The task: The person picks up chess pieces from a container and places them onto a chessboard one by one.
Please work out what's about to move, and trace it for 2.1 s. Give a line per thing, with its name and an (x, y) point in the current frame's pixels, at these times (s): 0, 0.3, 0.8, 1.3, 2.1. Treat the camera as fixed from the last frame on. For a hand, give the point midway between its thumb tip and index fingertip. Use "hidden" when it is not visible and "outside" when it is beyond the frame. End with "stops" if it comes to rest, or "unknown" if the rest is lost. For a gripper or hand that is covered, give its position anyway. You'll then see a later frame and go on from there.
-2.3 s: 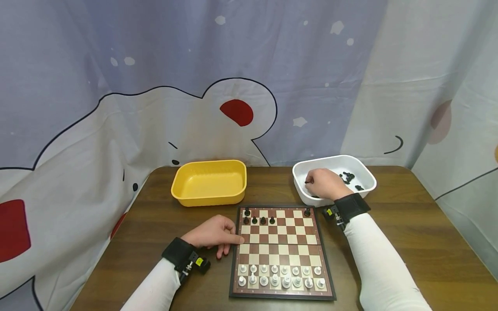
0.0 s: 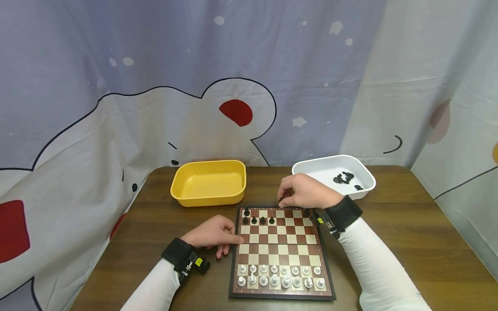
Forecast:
black chess pawn: (280, 201) (278, 211) (279, 218) stops
right hand: (277, 203) (275, 213) (276, 219) stops

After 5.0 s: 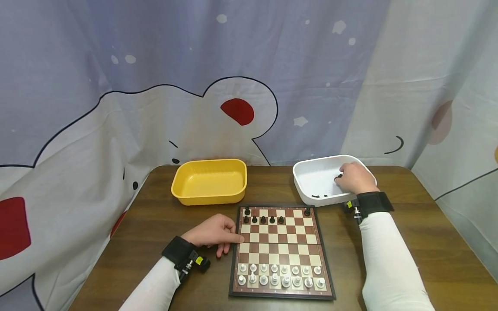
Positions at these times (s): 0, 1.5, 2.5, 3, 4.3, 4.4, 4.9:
black chess pawn: hidden hidden (335, 175) (330, 170) (293, 190) (291, 194) (289, 205)
right hand: (335, 175) (338, 185) (332, 176) (327, 169) (290, 190) (289, 193) (287, 206)

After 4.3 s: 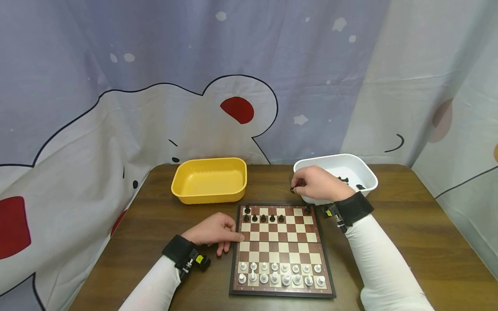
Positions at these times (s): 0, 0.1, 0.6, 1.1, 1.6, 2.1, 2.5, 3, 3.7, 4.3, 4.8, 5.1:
black chess pawn: (293, 189) (291, 192) (289, 204) (288, 214) (289, 216) stops
right hand: (291, 189) (289, 192) (287, 204) (289, 213) (288, 217) (287, 219) (287, 219) (287, 219) (287, 198) (300, 180) (312, 172) (319, 170)

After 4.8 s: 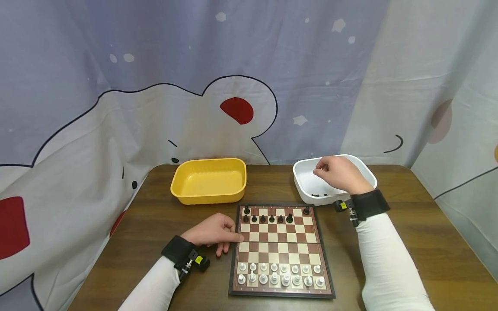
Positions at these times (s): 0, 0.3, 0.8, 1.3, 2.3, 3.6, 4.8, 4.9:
black chess knight: hidden hidden hidden hidden hidden (331, 171) (281, 181) (276, 185)
right hand: (312, 172) (318, 170) (326, 175) (333, 182) (336, 185) (325, 173) (274, 184) (270, 186)

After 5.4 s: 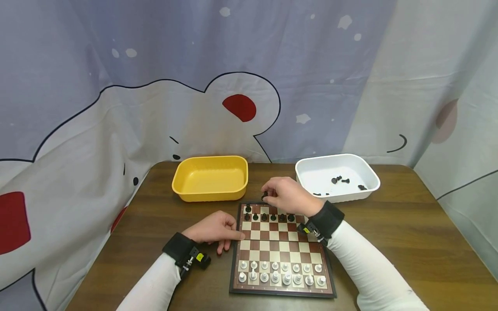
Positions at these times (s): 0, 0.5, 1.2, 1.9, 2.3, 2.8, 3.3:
black chess knight: (265, 196) (259, 204) (257, 206) stops
right hand: (260, 195) (254, 203) (252, 207) (252, 206) stops

